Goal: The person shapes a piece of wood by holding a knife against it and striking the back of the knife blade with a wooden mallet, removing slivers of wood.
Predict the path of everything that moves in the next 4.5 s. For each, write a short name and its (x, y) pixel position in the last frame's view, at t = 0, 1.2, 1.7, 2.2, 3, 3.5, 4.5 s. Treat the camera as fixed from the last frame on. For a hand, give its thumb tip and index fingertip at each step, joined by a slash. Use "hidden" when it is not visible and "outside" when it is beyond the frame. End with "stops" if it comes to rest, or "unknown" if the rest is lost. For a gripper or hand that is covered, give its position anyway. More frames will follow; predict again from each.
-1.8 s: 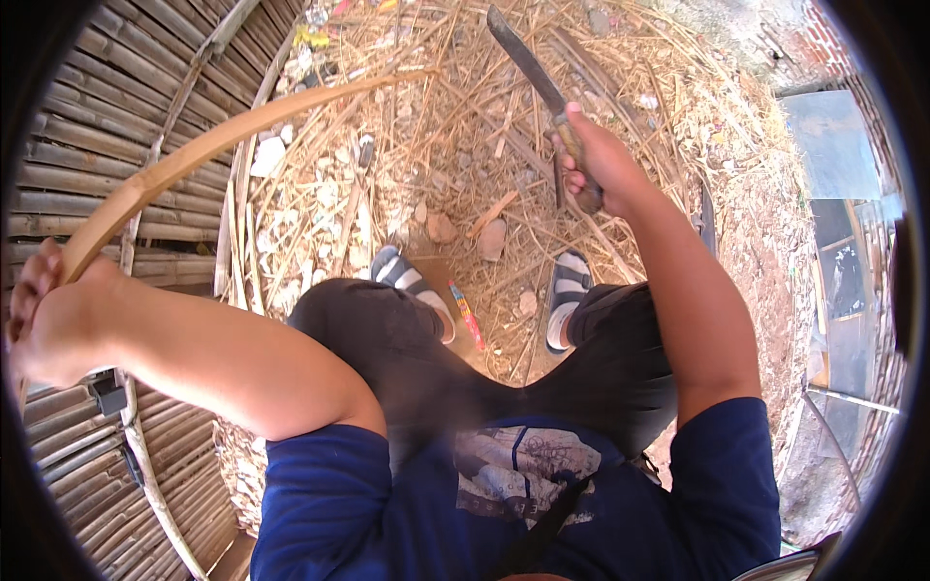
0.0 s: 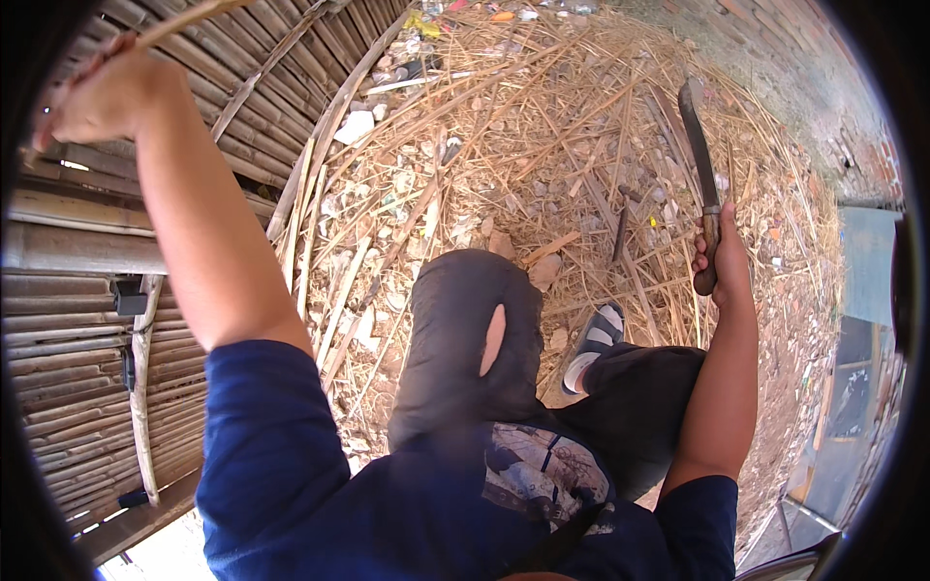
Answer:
machete with wooden handle: (705, 177) (685, 202) (669, 193) (628, 123) (689, 143) (704, 158) (772, 192)
pale bamboo strip: hidden (296, 291) (290, 273) (296, 229) (498, 170) (525, 191) (503, 183)
right hand: (727, 201)/(698, 224) (710, 217)/(700, 248) (699, 208)/(687, 241) (655, 191)/(653, 201) (645, 235)/(641, 209) (653, 238)/(654, 230) (723, 228)/(717, 211)

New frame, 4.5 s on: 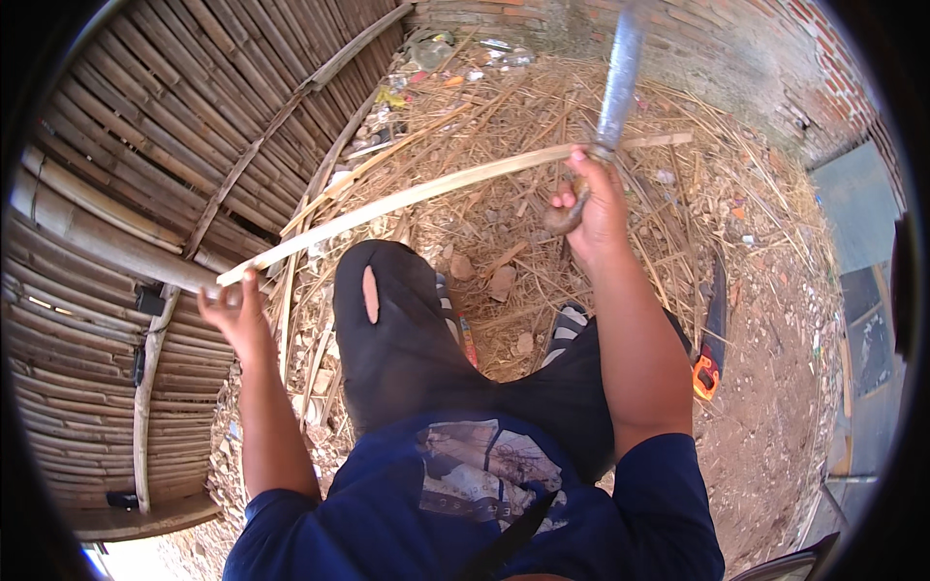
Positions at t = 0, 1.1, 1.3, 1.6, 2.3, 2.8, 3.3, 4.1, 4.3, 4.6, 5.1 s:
machete with wooden handle: (612, 113) (585, 87) (545, 79) (505, 72) (463, 85) (405, 105) (335, 127) (327, 120) (327, 118) (321, 124) (269, 111)
pale bamboo strip: (429, 189) (431, 125) (452, 119) (462, 118) (438, 107) (400, 99) (380, 120) (384, 104) (382, 106) (380, 107) (385, 127)
left hand: (245, 272)/(203, 286) (425, 88)/(407, 79) (457, 91)/(440, 80) (473, 88)/(456, 74) (423, 125)/(432, 131) (418, 152)/(450, 169) (303, 181)/(352, 173) (299, 202)/(314, 204) (296, 200)/(303, 206) (297, 204)/(298, 199) (252, 194)/(266, 191)
right hand: (575, 155)/(577, 151) (593, 146)/(578, 153) (568, 156)/(548, 152) (531, 158)/(524, 162) (485, 174)/(539, 107) (409, 213)/(486, 119) (406, 140)/(435, 89) (383, 123)/(398, 111) (380, 125)/(395, 115) (374, 131)/(393, 108) (642, 238)/(649, 241)

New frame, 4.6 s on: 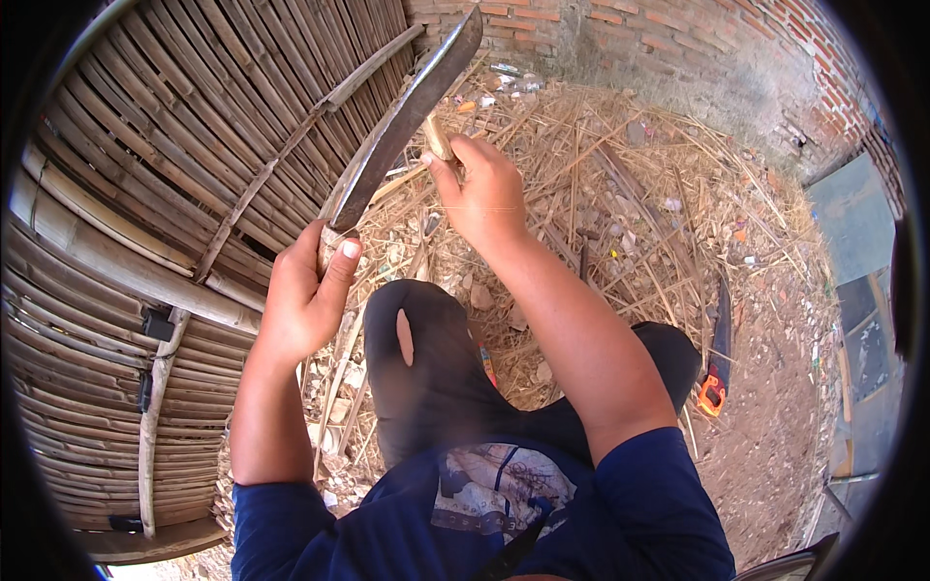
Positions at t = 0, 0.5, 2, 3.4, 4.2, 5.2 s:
machete with wooden handle: (378, 157) (316, 136) (388, 100) (407, 116) (419, 132) (424, 121)
pale bamboo strip: (439, 144) (431, 161) (469, 140) (466, 157) (476, 168) (480, 161)
hammer with dark wooden handle: (584, 259) (584, 259) (614, 292) (675, 1) (558, 87) (559, 90)
left hand: (355, 243)/(347, 234) (300, 228)/(310, 223) (358, 185)/(346, 209) (377, 200)/(342, 218) (389, 207)/(354, 228) (404, 185)/(371, 209)
right hand: (428, 167)/(446, 144) (661, 269)/(665, 271) (617, 307)/(622, 308) (708, 124)/(697, 103) (616, 160)/(621, 138) (609, 163)/(616, 145)

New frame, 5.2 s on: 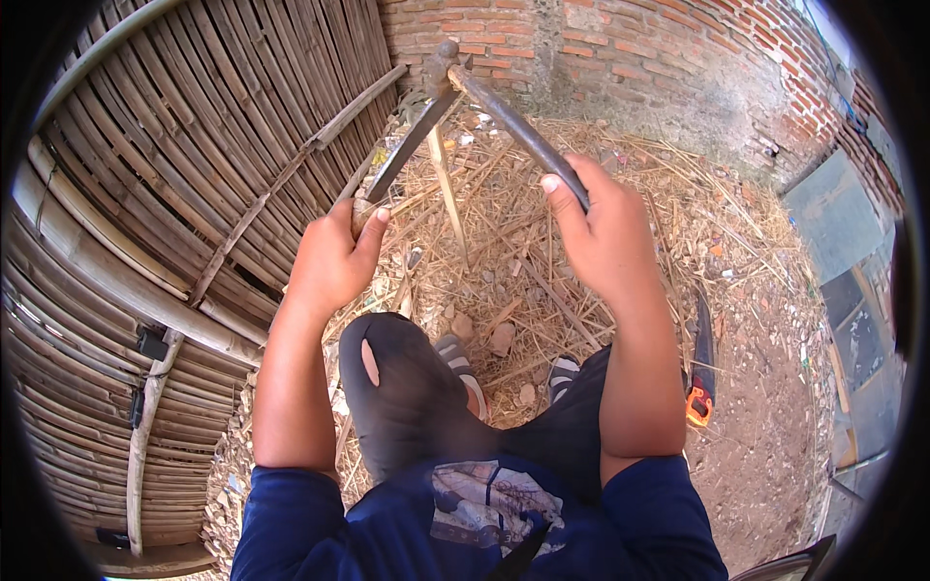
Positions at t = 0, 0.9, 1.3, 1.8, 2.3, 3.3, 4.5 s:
hammer with dark wooden handle: (511, 123) (534, 113) (565, 94) (509, 118) (504, 129) (560, 112) (504, 139)
right hand: (554, 181)/(563, 166) (550, 172)/(562, 138) (565, 165)/(576, 123) (543, 180)/(550, 147) (548, 186)/(553, 152) (564, 175)/(573, 135) (540, 200)/(528, 144)

